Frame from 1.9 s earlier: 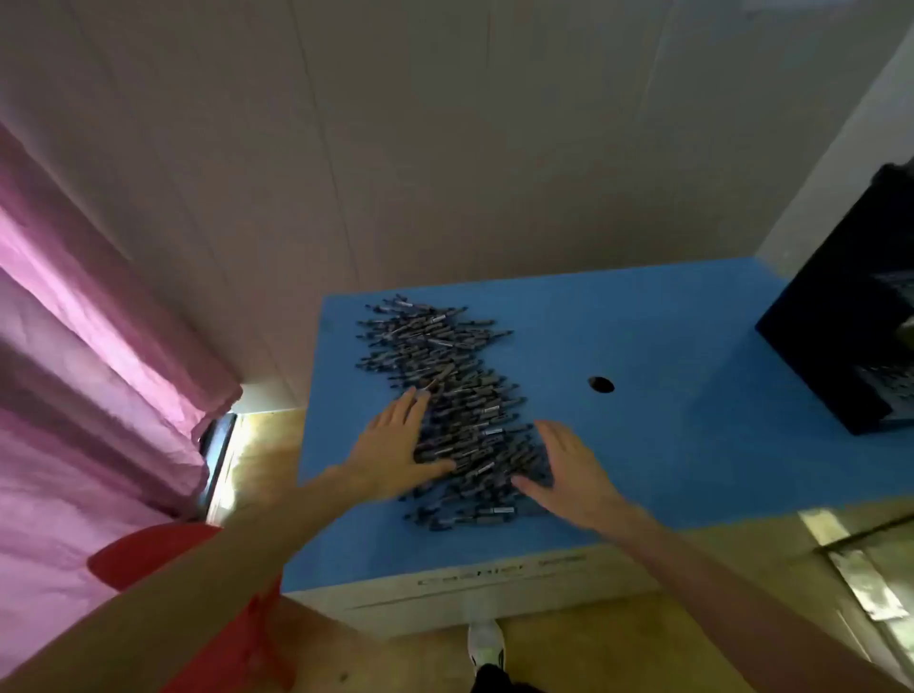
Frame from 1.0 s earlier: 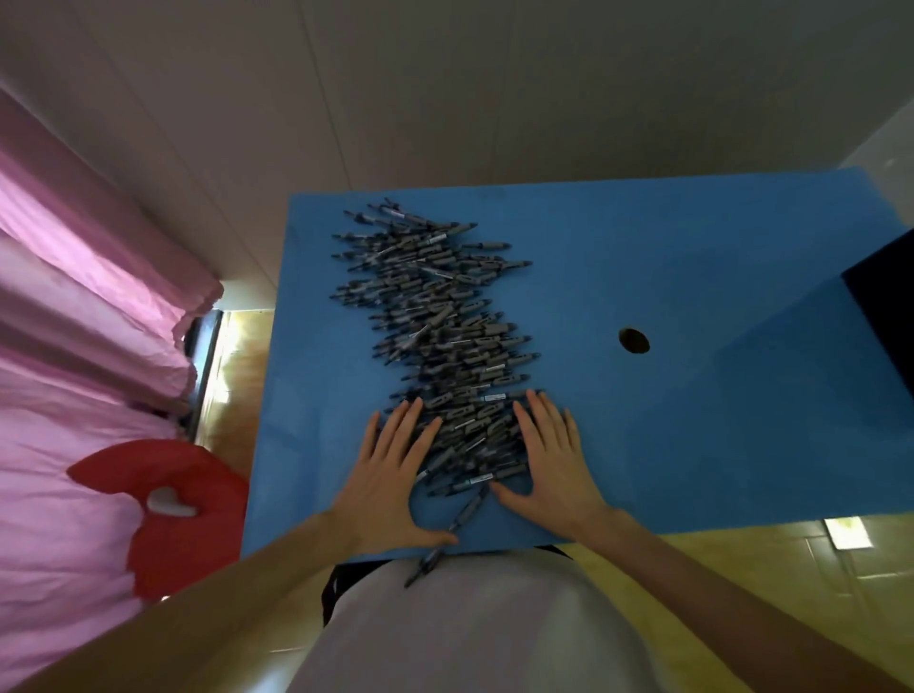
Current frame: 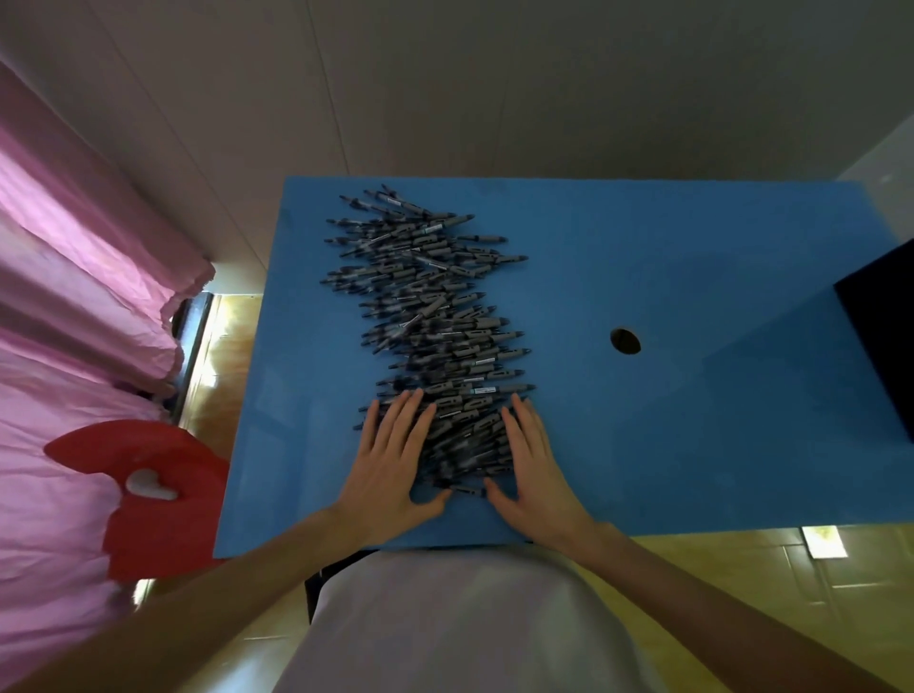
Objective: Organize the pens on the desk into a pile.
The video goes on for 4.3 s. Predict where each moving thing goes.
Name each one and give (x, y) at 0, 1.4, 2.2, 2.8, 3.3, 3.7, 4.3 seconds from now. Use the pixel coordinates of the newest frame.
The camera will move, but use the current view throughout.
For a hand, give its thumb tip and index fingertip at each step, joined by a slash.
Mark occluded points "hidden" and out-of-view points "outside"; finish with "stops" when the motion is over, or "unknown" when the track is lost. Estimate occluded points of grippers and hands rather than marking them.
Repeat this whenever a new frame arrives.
pile of black pens: (437, 339) (438, 336) (435, 332) (432, 331) (429, 324) (428, 318) (420, 307)
left hand: (453, 489)/(428, 405) (453, 476)/(417, 391) (453, 474)/(407, 380) (431, 472)/(385, 382) (424, 454)/(384, 381) (432, 455)/(380, 378) (414, 424)/(360, 351)
right hand: (480, 476)/(506, 406) (459, 480)/(479, 386) (444, 479)/(435, 391) (451, 464)/(452, 378) (465, 448)/(461, 390) (470, 430)/(455, 389) (478, 408)/(468, 376)

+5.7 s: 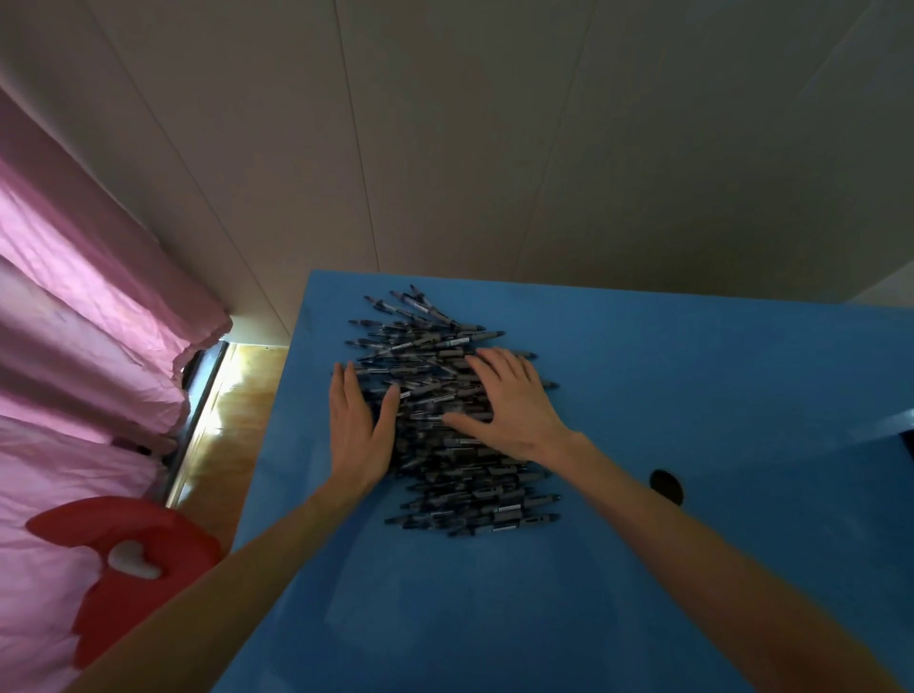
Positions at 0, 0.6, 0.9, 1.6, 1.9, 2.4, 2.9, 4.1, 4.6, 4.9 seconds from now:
left hand: (393, 389)/(348, 362) (395, 388)/(339, 363) (399, 386)/(330, 370) (375, 369)/(343, 354) (383, 328)/(343, 304) (406, 315)/(371, 289) (404, 323)/(381, 301) (378, 336)/(360, 306) (371, 361)/(361, 339) (378, 335)/(378, 329)
right hand: (445, 412)/(471, 352) (498, 372)/(536, 353) (491, 366)/(517, 350) (412, 349)/(417, 309) (441, 327)/(449, 297) (458, 298)/(468, 306) (414, 303)/(444, 312) (412, 352)/(416, 307) (405, 353)/(420, 311) (404, 355)/(420, 310)

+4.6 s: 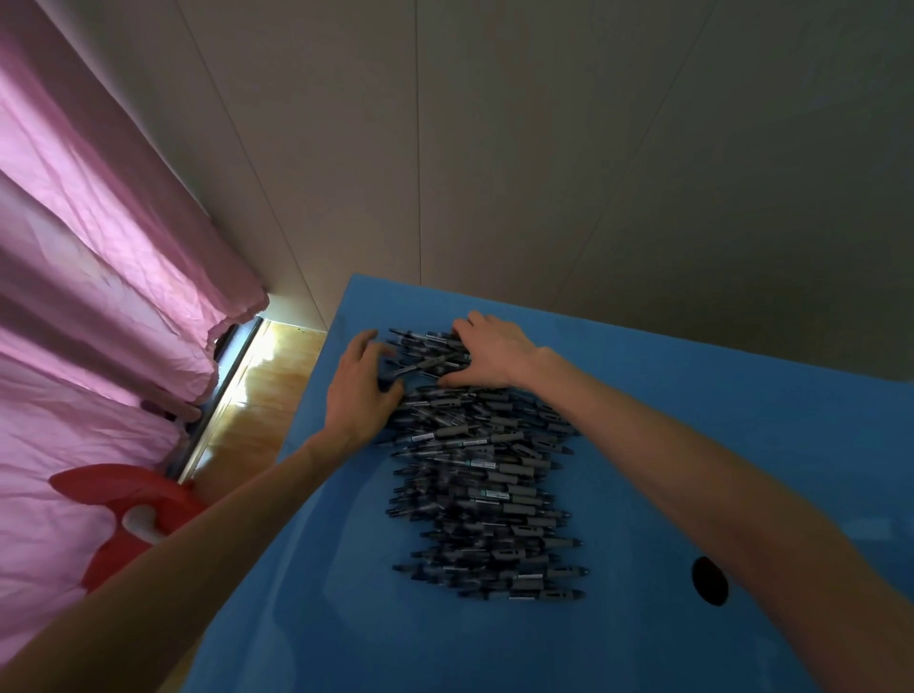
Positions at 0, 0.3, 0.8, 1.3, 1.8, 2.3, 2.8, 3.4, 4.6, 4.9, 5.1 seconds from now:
pile of black pens: (478, 470) (477, 471) (477, 470) (479, 473) (476, 473) (479, 491) (473, 495) (467, 495) (480, 490) stops
left hand: (402, 383)/(394, 357) (413, 359)/(414, 352) (382, 348)/(387, 335) (401, 373)/(402, 355) (385, 379)/(384, 364) (390, 393)/(399, 380) (402, 440)/(413, 410) (436, 472)/(423, 424) (412, 432)/(401, 406) (427, 439)/(413, 405) (408, 425)/(369, 398)
right hand: (439, 381)/(461, 334) (438, 383)/(460, 333) (443, 374)/(460, 337) (442, 379)/(467, 364) (461, 377)/(478, 366) (482, 429)/(504, 416) (460, 477)/(481, 430) (466, 499)/(496, 423) (559, 463)/(582, 443) (549, 465)/(568, 438) (565, 452)/(593, 430)

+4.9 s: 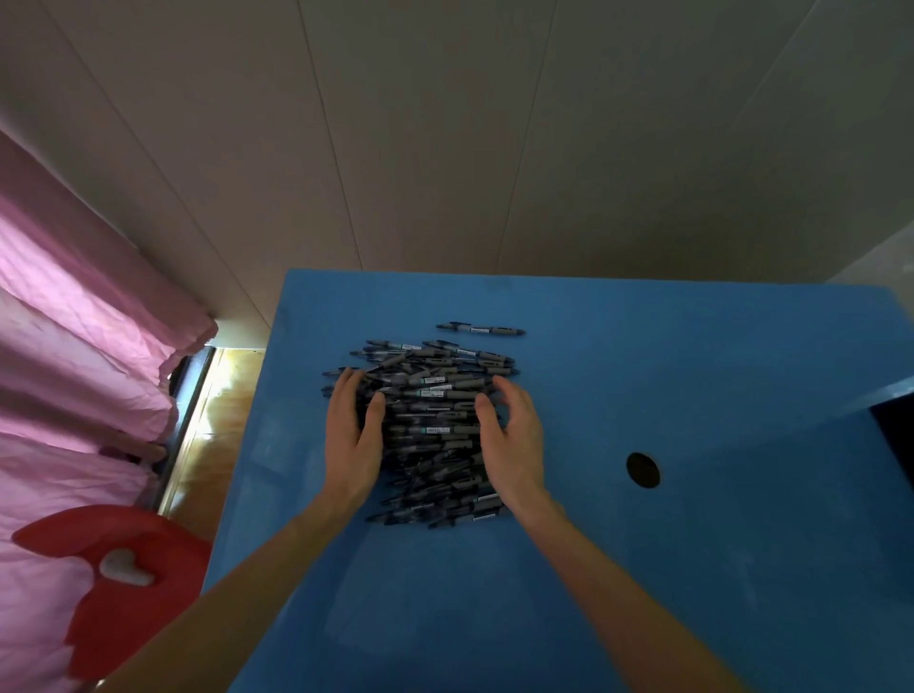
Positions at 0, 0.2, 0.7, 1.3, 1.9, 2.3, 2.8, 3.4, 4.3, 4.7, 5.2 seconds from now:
left hand: (375, 395)/(360, 370) (357, 386)/(318, 373) (366, 369)/(332, 358) (344, 369)/(346, 360) (336, 369)/(353, 362) (350, 368)/(367, 361) (374, 363)/(376, 363) (402, 357)/(399, 364) (386, 335)/(377, 305) (410, 339)/(398, 307) (402, 319)/(387, 308)
right hand: (484, 393)/(500, 371) (496, 380)/(521, 361) (490, 344)/(508, 346) (507, 370)/(509, 348) (509, 357)/(507, 349) (487, 360)/(484, 352) (470, 335)/(486, 319) (446, 357)/(453, 315) (440, 353)/(438, 306) (436, 354)/(430, 312) (435, 352)/(446, 315)

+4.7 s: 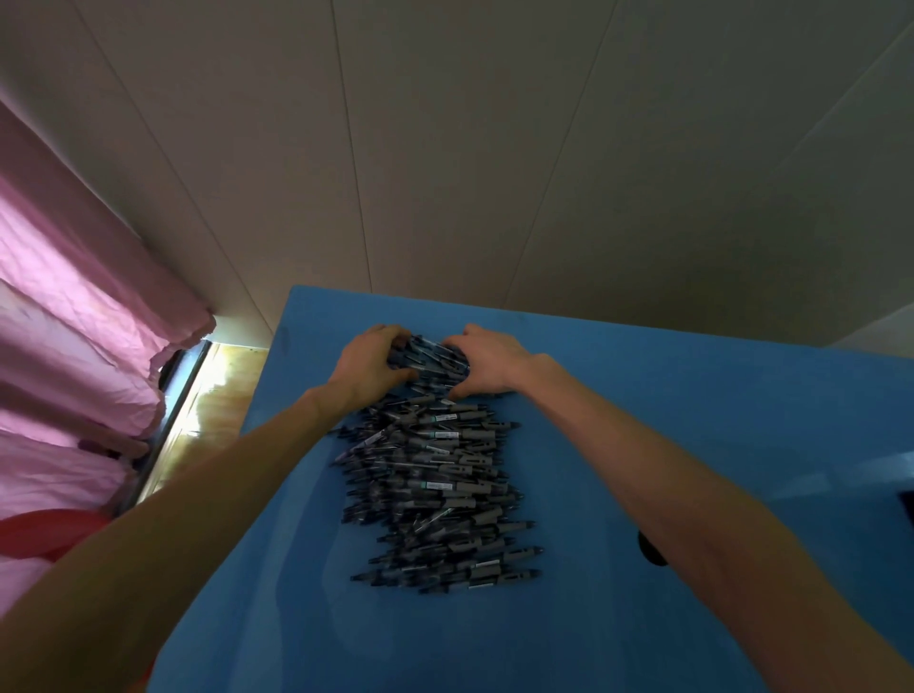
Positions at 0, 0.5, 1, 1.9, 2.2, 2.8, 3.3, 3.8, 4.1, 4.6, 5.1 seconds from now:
pile of black pens: (434, 469) (436, 472) (432, 478) (429, 493) (429, 501) (437, 499) (437, 498) (433, 499) (435, 511) (432, 517) (432, 508)
left hand: (417, 374)/(407, 338) (411, 353)/(395, 337) (379, 340)/(379, 332) (326, 428)/(329, 410) (338, 469)/(336, 436) (369, 471)/(339, 435) (378, 474)/(362, 434) (380, 559)/(324, 499) (409, 553)/(345, 499) (437, 621)/(361, 517) (432, 614)/(365, 508)
right hand: (443, 394)/(441, 345) (443, 392)/(457, 351) (453, 383)/(460, 351) (462, 415)/(474, 400) (405, 475)/(425, 431) (499, 431)/(536, 395) (493, 450)/(502, 419) (487, 572)/(549, 508) (453, 583)/(532, 519) (455, 611)/(521, 513) (454, 611)/(519, 503)

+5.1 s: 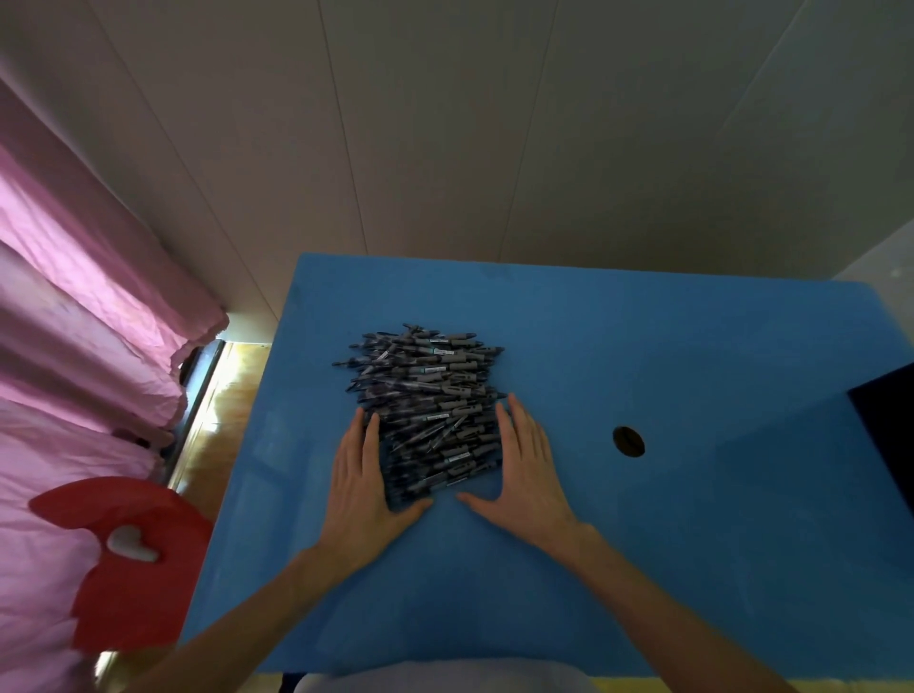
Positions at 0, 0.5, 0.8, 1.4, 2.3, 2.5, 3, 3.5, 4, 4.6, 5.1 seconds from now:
left hand: (435, 496)/(374, 413) (352, 336)/(320, 340) (355, 338)/(330, 339) (396, 334)/(361, 327) (402, 338)/(407, 331) (407, 335)/(412, 327) (411, 338)/(418, 337) (442, 337)/(441, 337) (425, 331)/(419, 317) (425, 334)/(432, 330) (424, 326)/(427, 326)
right hand: (453, 492)/(502, 402) (489, 343)/(516, 342) (487, 331)/(505, 334) (483, 329)/(483, 357) (430, 288)/(423, 328) (453, 297)/(442, 322) (476, 339)/(463, 321) (485, 332)/(481, 328) (491, 339)/(483, 328) (505, 335)/(496, 328) (520, 339)/(515, 333)

